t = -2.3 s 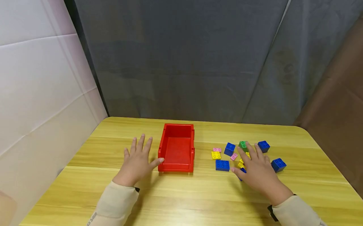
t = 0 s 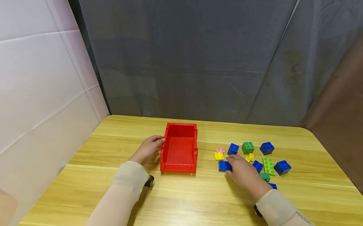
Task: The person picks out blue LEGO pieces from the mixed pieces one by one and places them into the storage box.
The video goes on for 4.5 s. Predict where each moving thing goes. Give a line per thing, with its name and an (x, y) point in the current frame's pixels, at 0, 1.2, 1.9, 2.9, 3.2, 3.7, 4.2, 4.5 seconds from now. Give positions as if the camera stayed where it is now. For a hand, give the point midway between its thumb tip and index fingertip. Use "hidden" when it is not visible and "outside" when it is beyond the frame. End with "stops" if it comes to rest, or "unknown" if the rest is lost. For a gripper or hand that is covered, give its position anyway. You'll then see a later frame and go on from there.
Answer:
blue 2x3 LEGO brick: (225, 166) (225, 166) (225, 163) (212, 155) (205, 154) (195, 154) (188, 155) (184, 154)
right hand: (218, 165) (218, 165) (217, 163) (205, 156) (198, 155) (187, 155) (180, 156) (176, 155)

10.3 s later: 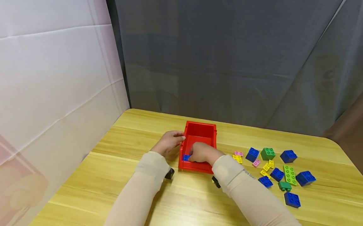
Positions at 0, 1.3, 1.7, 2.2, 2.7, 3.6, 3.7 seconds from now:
right hand: (183, 159) (179, 152) (180, 148) (189, 145) (200, 142) (220, 141) (222, 141)

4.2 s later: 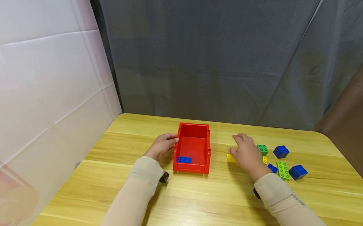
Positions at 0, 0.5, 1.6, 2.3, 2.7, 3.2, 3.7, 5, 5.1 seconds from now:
blue square LEGO brick: hidden hidden (245, 152) (245, 152) (244, 152) (245, 151) (243, 150) (237, 145) (237, 145)
right hand: (224, 142) (230, 143) (236, 147) (236, 148) (236, 149) (236, 149) (234, 148) (228, 144) (228, 143)

